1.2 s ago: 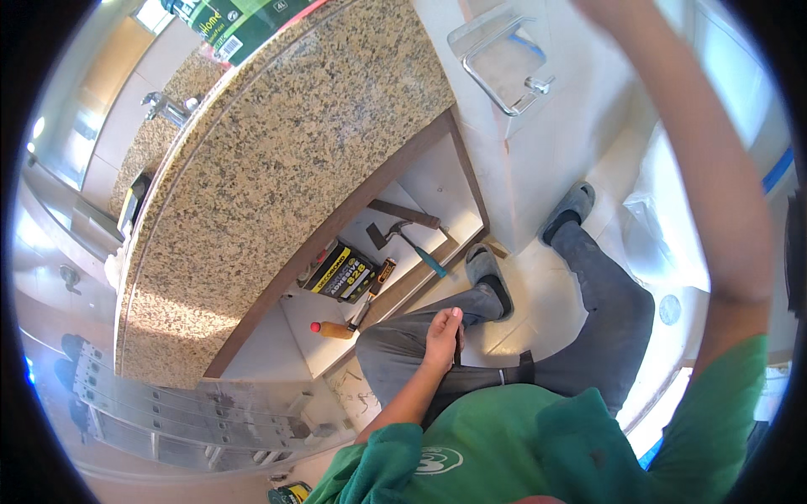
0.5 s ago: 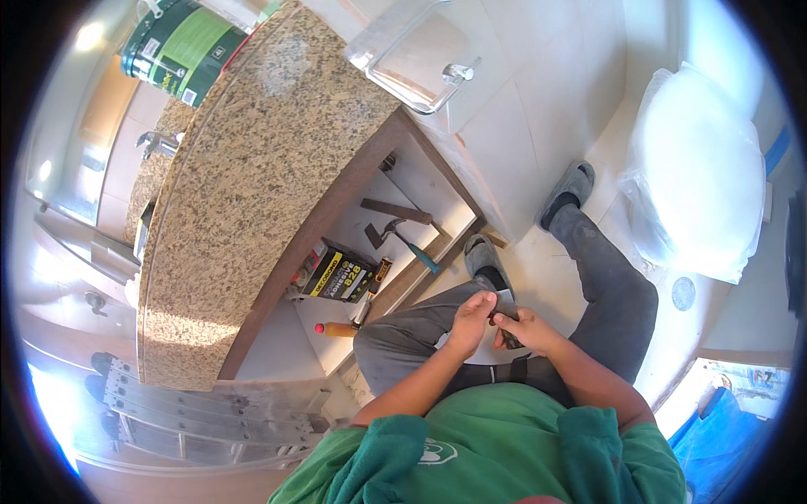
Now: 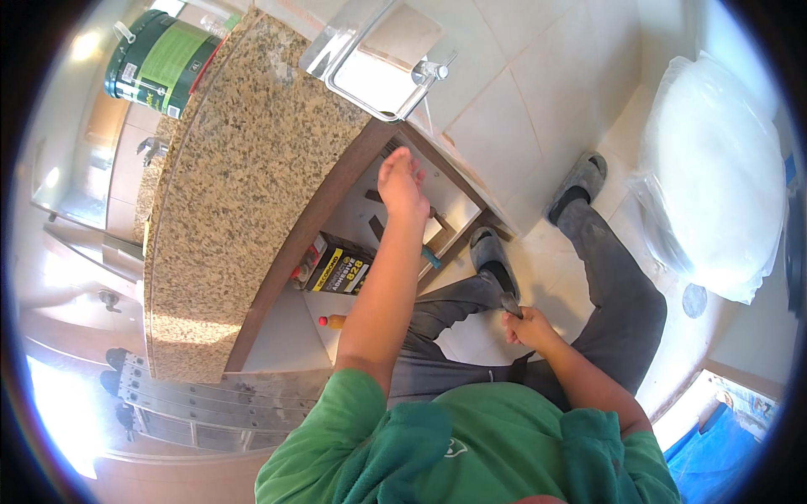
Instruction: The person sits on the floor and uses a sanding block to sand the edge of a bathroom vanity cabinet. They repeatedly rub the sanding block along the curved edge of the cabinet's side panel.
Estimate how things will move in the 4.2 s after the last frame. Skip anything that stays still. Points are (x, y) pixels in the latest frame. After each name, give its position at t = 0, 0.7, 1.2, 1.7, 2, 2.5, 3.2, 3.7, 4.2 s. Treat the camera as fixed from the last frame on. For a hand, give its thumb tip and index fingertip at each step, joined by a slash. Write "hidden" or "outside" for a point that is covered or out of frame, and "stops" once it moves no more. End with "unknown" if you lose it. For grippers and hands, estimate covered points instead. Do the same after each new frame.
left hand: (406, 151)/(405, 154) (401, 127)/(401, 135) (397, 121)/(403, 134) (384, 114)/(401, 130) (381, 116)/(402, 135) (386, 120)/(395, 135) (384, 114)/(401, 126) (393, 122)/(407, 138) (396, 120)/(404, 134)

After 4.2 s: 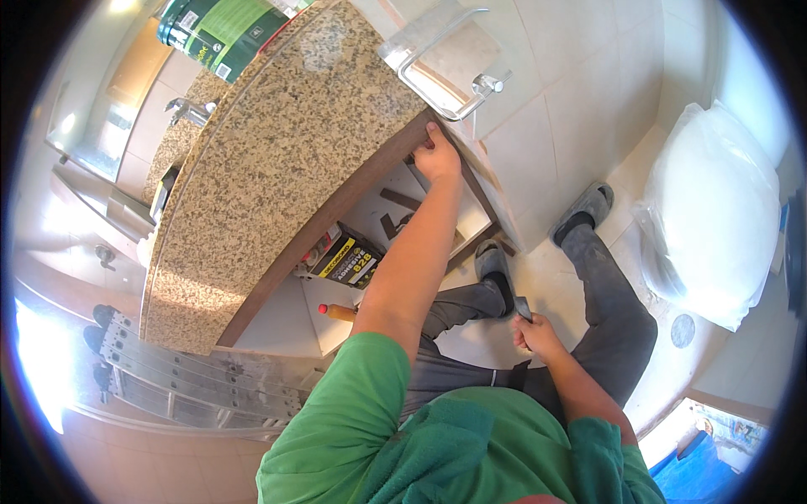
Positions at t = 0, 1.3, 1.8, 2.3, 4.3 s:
dark flat sanding block: (525, 312) (535, 316) (573, 303) (560, 309) (543, 321)
left hand: (431, 122)/(436, 137) (477, 316)/(480, 313) (481, 319)/(475, 320) (480, 319)/(475, 320) (417, 293)/(412, 294)
right hand: (517, 317)/(515, 327) (531, 334)/(529, 329) (560, 323)/(561, 315) (557, 326)/(556, 323) (543, 330)/(545, 334)

